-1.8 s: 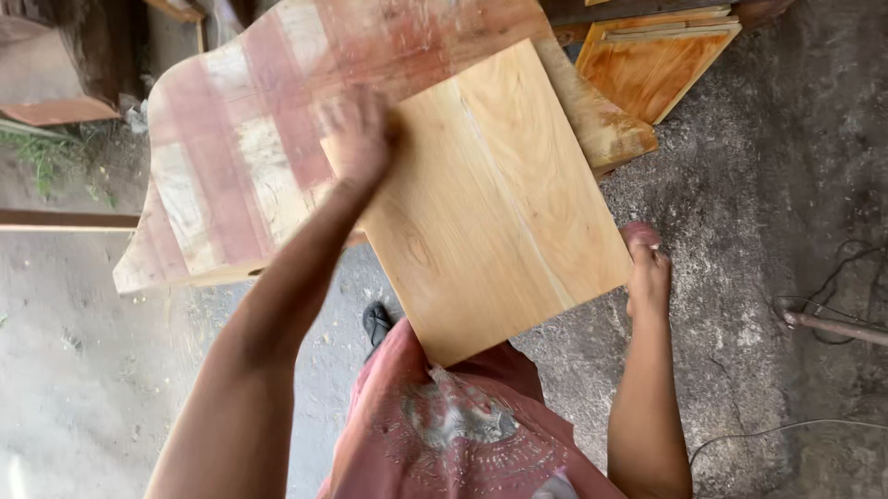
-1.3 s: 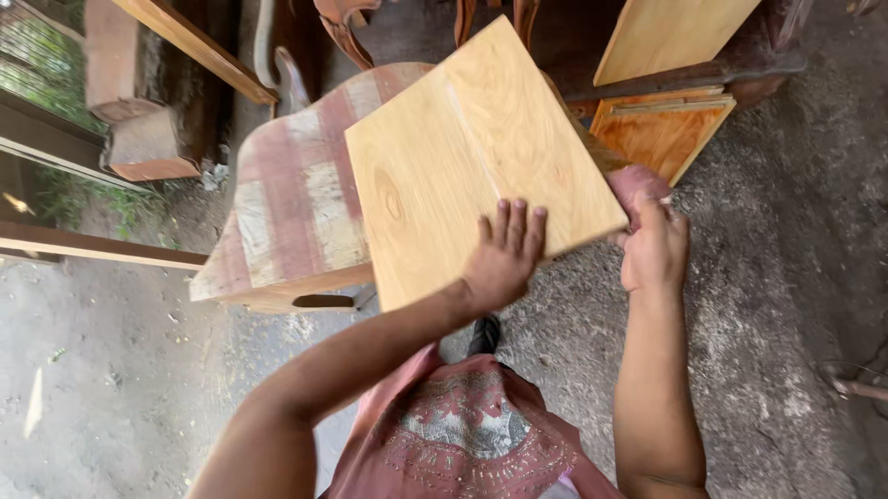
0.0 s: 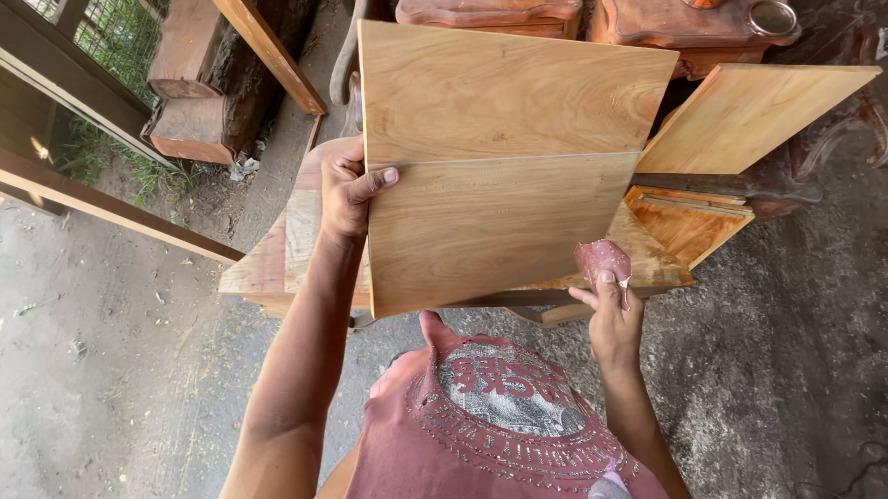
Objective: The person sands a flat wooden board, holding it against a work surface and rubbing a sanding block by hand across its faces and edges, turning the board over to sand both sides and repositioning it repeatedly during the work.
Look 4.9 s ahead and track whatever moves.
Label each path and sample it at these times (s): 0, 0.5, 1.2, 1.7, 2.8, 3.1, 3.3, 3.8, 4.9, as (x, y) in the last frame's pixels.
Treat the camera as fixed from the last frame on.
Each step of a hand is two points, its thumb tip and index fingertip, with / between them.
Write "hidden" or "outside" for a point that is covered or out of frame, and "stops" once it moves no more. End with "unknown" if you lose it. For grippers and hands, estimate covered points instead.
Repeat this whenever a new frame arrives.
light wooden board: (499, 164) (483, 169) (482, 161) (513, 150) (474, 163) (476, 134) (479, 90) (444, 139) (448, 173)
reddish sandpaper piece: (604, 262) (659, 240) (697, 157) (352, 105) (657, 236) (594, 234) (660, 115) (681, 40) (409, 95)
left hand: (396, 176)/(403, 147) (358, 122)/(346, 109) (364, 108)/(351, 104) (372, 127)/(355, 141) (395, 227)/(385, 236) (397, 194)/(374, 207) (408, 89)/(373, 87) (342, 127)/(322, 80) (379, 181)/(379, 151)
right hand: (612, 273)/(591, 264) (676, 244)/(666, 231) (706, 170)/(707, 149) (347, 155)/(328, 110) (649, 248)/(648, 244) (587, 246)/(594, 210) (639, 148)/(643, 90) (668, 69)/(677, 13) (385, 147)/(342, 107)

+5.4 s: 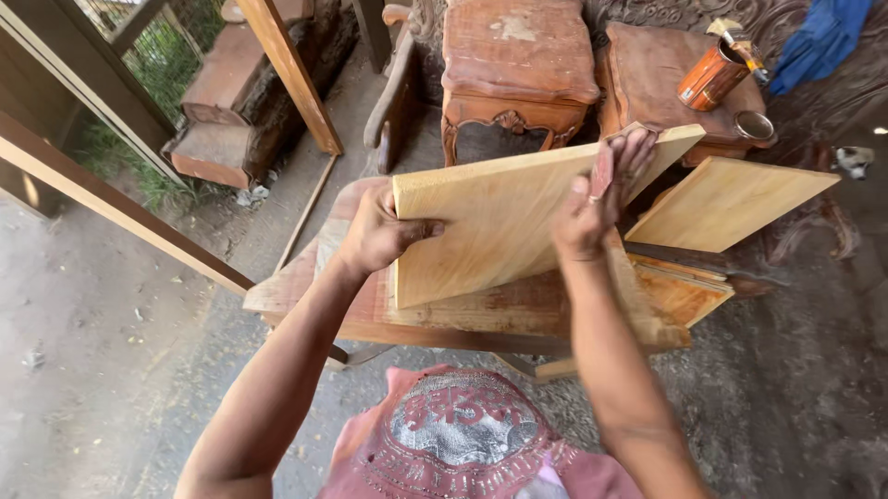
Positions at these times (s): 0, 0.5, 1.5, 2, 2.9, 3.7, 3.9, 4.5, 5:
light wooden board: (506, 211) (506, 213) (468, 226) (406, 257) (431, 236) (403, 246) (388, 256) (459, 258) (468, 261)
reddish sandpaper piece: (605, 166) (524, 163) (601, 268) (569, 309) (554, 293) (496, 288) (523, 281) (597, 331) (594, 375)
left hand: (439, 229)/(442, 205) (439, 235)/(442, 211) (411, 222)/(410, 215) (350, 262)/(351, 260) (386, 279)/(387, 266) (380, 302)/(379, 290) (357, 323)/(357, 309) (504, 360)/(502, 377) (377, 294)/(335, 296)
right hand: (577, 175)/(597, 137) (539, 181)/(546, 139) (601, 258)/(587, 252) (562, 312)/(558, 303) (548, 300)/(547, 265) (503, 304)/(496, 281) (521, 298)/(511, 279) (604, 337)/(588, 334) (580, 376)/(579, 373)

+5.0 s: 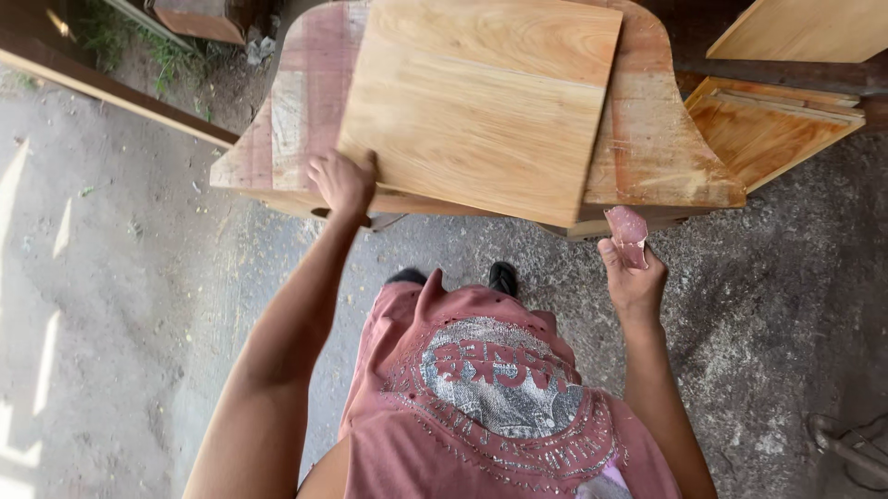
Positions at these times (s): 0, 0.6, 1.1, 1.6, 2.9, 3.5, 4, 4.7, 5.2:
light wooden board: (483, 100) (543, 113) (541, 134) (539, 144) (534, 139) (537, 131) (540, 130) (546, 117) (542, 110)
reddish sandpaper piece: (627, 233) (491, 182) (497, 197) (422, 206) (487, 190) (535, 180) (624, 167) (450, 155) (493, 132)
left hand: (374, 150)/(330, 156) (419, 131)/(395, 93) (423, 150)/(398, 110) (417, 145)/(393, 107) (420, 143)/(396, 104) (421, 144)/(396, 104) (406, 135)/(400, 105) stops
right hand: (607, 235)/(611, 231) (473, 178)/(465, 142) (494, 193)/(508, 170) (446, 212)/(451, 190) (484, 190)/(508, 170) (527, 175)/(529, 156) (576, 152)/(583, 139) (472, 164)/(467, 133) (498, 138)/(494, 108)

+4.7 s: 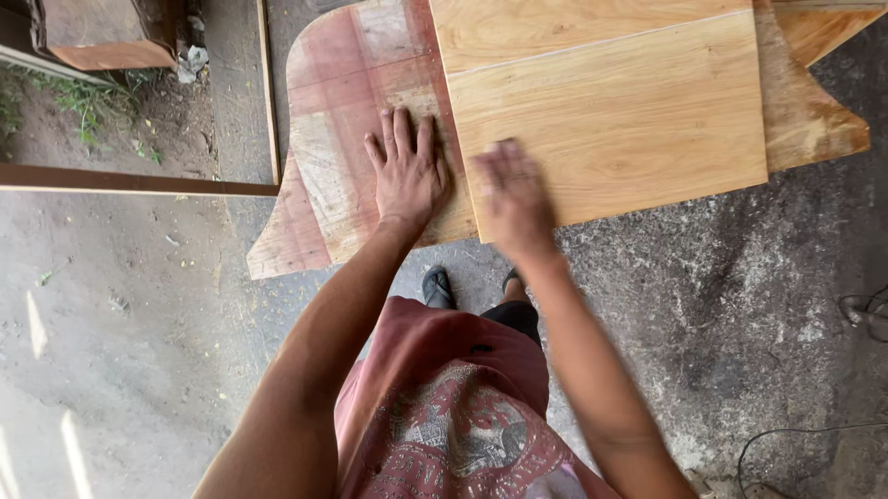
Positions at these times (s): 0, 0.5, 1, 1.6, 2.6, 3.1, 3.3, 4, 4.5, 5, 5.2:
light wooden board: (604, 90) (600, 83) (588, 76) (587, 63) (587, 59) (583, 56) (580, 66) (593, 59) (599, 63) (587, 67) (579, 75)
reddish sandpaper piece: (501, 161) (551, 124) (557, 113) (565, 95) (453, 64) (433, 64) outside outside outside (491, 64) outside
left hand: (444, 149)/(427, 110) (439, 151)/(425, 107) (431, 132)/(415, 103) (454, 129)/(418, 120) (467, 132)/(416, 125) (471, 131)/(420, 122) (475, 135)/(424, 128) (473, 131)/(419, 124) (468, 130)/(418, 124) stops
right hand: (531, 166)/(517, 130) (561, 131)/(547, 96) (553, 139)/(529, 106) (580, 125)/(547, 99) (469, 91)/(443, 63) (454, 83)/(428, 59) (575, 29)/(549, 6) (435, 30)/(416, 8) outside (503, 61)/(492, 31) (649, 22)/outside

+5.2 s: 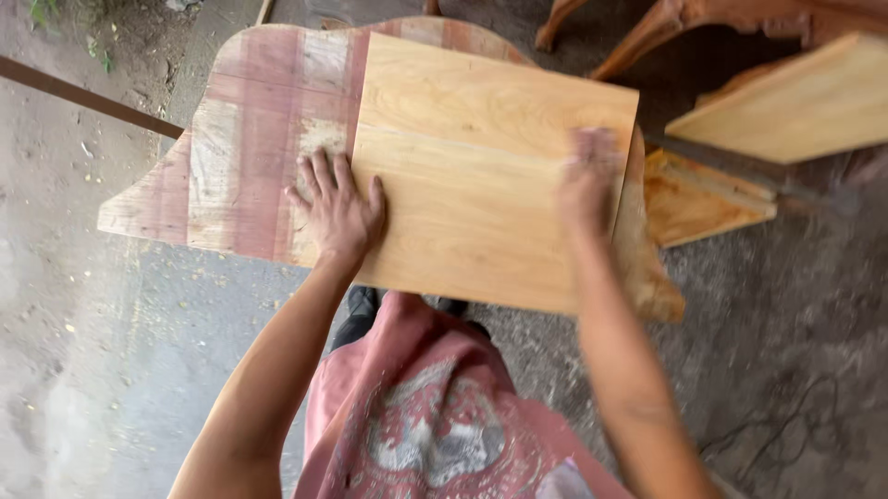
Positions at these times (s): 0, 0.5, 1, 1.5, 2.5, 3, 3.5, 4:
light wooden board: (493, 173) (488, 182) (484, 187) (492, 178) (466, 203) (458, 204) (453, 204) (461, 209)
reddish sandpaper piece: (594, 147) (474, 344) (474, 357) (503, 321) (529, 307) (577, 339) (581, 257) (592, 183)
left hand: (375, 179)/(337, 155) (385, 292)/(385, 246) (366, 293)/(355, 254) (366, 246)/(374, 261) (385, 190)/(360, 146) (459, 156)/(443, 103) (444, 156)/(427, 105) (442, 156)/(426, 102)
right hand: (551, 157)/(551, 126) (465, 356)/(467, 326) (468, 370)/(474, 344) (496, 331)/(499, 304) (519, 320)/(525, 295) (554, 336)/(579, 315) (570, 241)/(588, 212) (572, 160)/(582, 128)

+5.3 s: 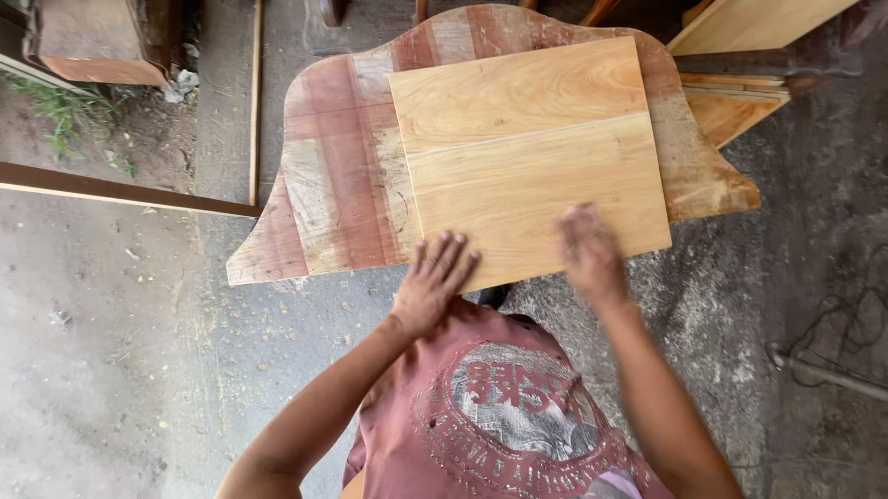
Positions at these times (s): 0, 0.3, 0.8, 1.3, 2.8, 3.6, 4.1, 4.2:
light wooden board: (530, 164) (521, 151) stops
reddish sandpaper piece: (577, 226) (532, 201) (483, 183) (456, 178) (633, 232) (576, 211) (607, 183) (599, 180)
left hand: (457, 300)/(473, 245) (451, 279)/(432, 202) (415, 193)/(395, 163) (419, 202)/(397, 173) stops
right hand: (557, 233)/(557, 202) (534, 200)/(531, 172) (493, 195)/(487, 166) (478, 193)/(461, 167) (583, 231)/(584, 192) (555, 217)/(544, 193) (568, 184)/(558, 154) (556, 176)/(554, 143)

